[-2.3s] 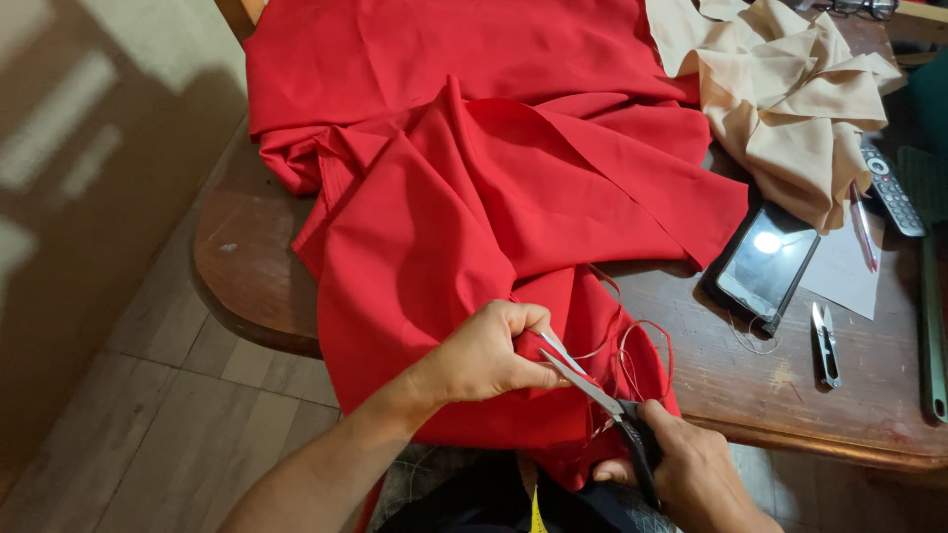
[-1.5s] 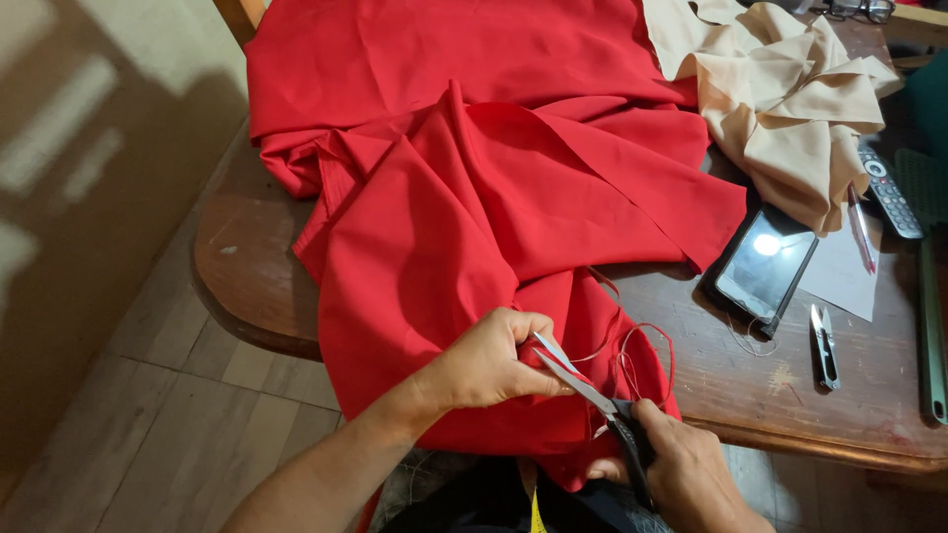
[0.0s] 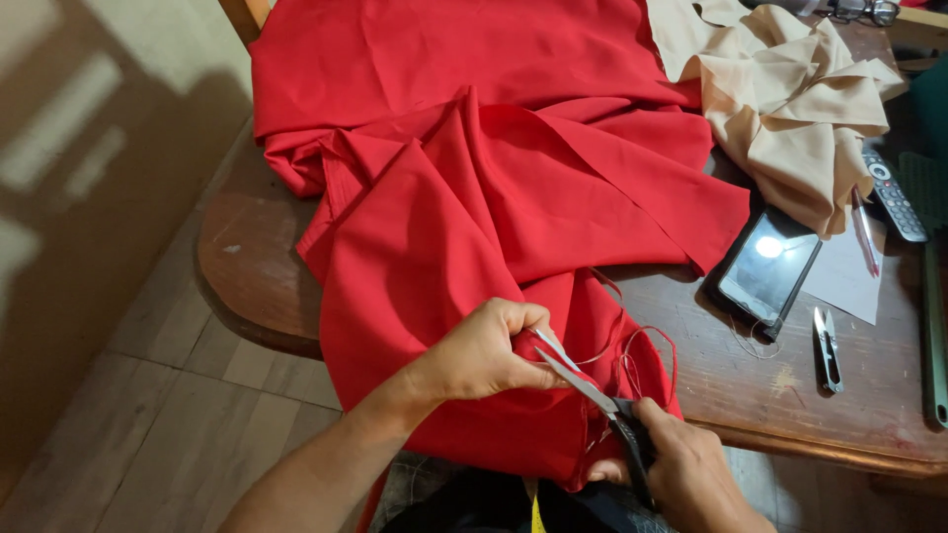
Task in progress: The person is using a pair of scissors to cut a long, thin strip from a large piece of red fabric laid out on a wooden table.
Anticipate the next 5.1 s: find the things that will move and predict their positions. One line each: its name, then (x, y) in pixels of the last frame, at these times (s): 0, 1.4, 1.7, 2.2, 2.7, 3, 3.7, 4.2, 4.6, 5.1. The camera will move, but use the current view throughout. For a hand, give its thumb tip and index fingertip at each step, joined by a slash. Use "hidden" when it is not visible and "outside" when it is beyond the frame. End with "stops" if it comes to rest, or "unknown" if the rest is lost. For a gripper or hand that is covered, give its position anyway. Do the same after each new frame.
black-handled scissors: (612, 410) (611, 408) (623, 413) (620, 412) (613, 409) (621, 414) (630, 419) (628, 417) (666, 429) (655, 427)
left hand: (570, 384)/(525, 359) (567, 384)/(537, 365) (563, 381)/(533, 357) (556, 379)/(520, 353) (568, 387)/(534, 367) (568, 390)/(532, 365) (566, 374)/(537, 358) (571, 379)/(545, 359) (497, 359)/(512, 291) (450, 463)/(431, 392)
right hand: (593, 478)/(637, 435) (590, 478)/(640, 435) (605, 479)/(644, 438) (597, 483)/(629, 424) (594, 483)/(634, 428) (605, 481)/(644, 436) (608, 485)/(644, 436) (608, 481)/(653, 441) (644, 490)/(677, 445) (638, 489)/(670, 448)

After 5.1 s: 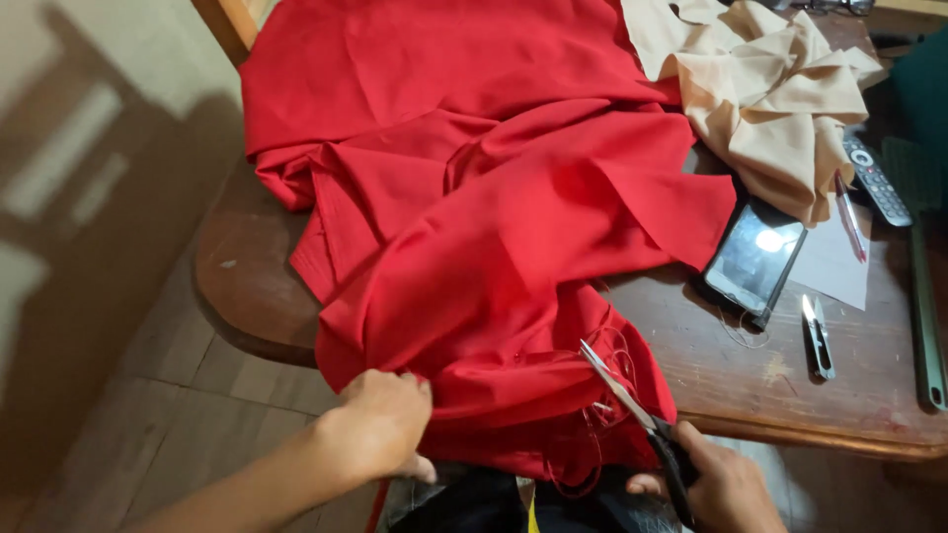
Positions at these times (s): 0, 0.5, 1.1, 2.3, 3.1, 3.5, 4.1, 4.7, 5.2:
large red fabric: (465, 213) (479, 210) (505, 202) (483, 208) stops
black-handled scissors: (650, 425) (739, 476) (704, 464) (687, 428) (688, 427) (675, 416) (669, 414) stops
left hand: (444, 467)/(423, 398) (666, 381)/(669, 389) (596, 333)/(624, 339) (618, 341)/(613, 343) (621, 352)/(607, 354) (617, 362)/(616, 360) (629, 380)/(632, 371) (616, 362)/(621, 353) (622, 376)/(626, 365)
right hand: (635, 488)/(666, 445) (700, 527)/(731, 509) (678, 531)/(723, 502) (663, 495)/(715, 463) (667, 495)/(713, 454) (650, 491)/(709, 457) (646, 484)/(696, 446) (649, 488)/(701, 452) (641, 486)/(689, 443)

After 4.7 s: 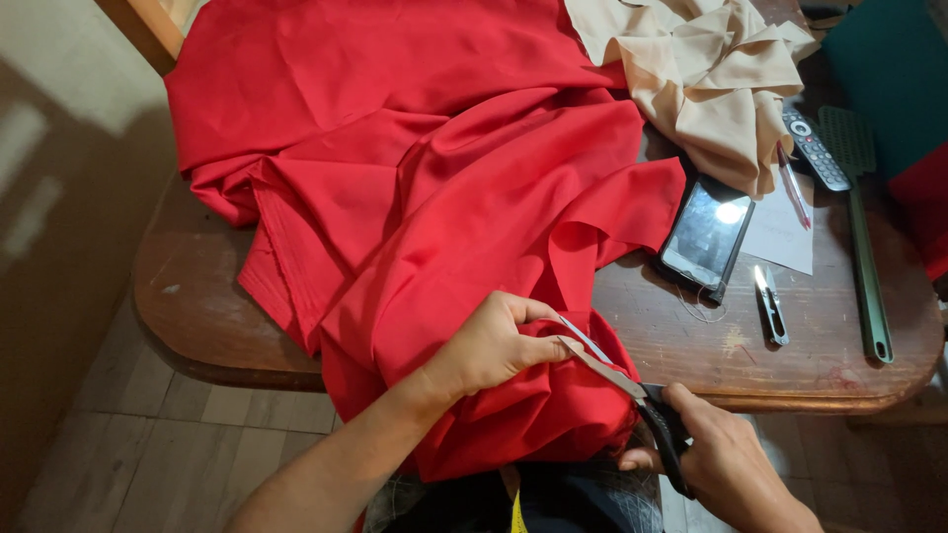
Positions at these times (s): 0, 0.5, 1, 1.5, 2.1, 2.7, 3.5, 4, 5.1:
black-handled scissors: (641, 394) (635, 391) (671, 425) (671, 433) (654, 417) (646, 414) (633, 410) (657, 407) (697, 329)
left hand: (577, 348)/(581, 339) (585, 361)/(589, 350) (584, 401)/(539, 367) (598, 377)/(573, 362) (594, 370)/(542, 354) (600, 382)/(541, 352) (608, 405)/(584, 384) (592, 392)/(561, 367) (536, 370)/(539, 350)
right hand: (623, 467)/(670, 426) (615, 466)/(659, 418) (656, 495)/(701, 453) (658, 502)/(705, 461) (638, 489)/(688, 447) (630, 487)/(680, 443) (617, 487)/(658, 431) (627, 469)/(653, 429) (724, 381)/(729, 344)

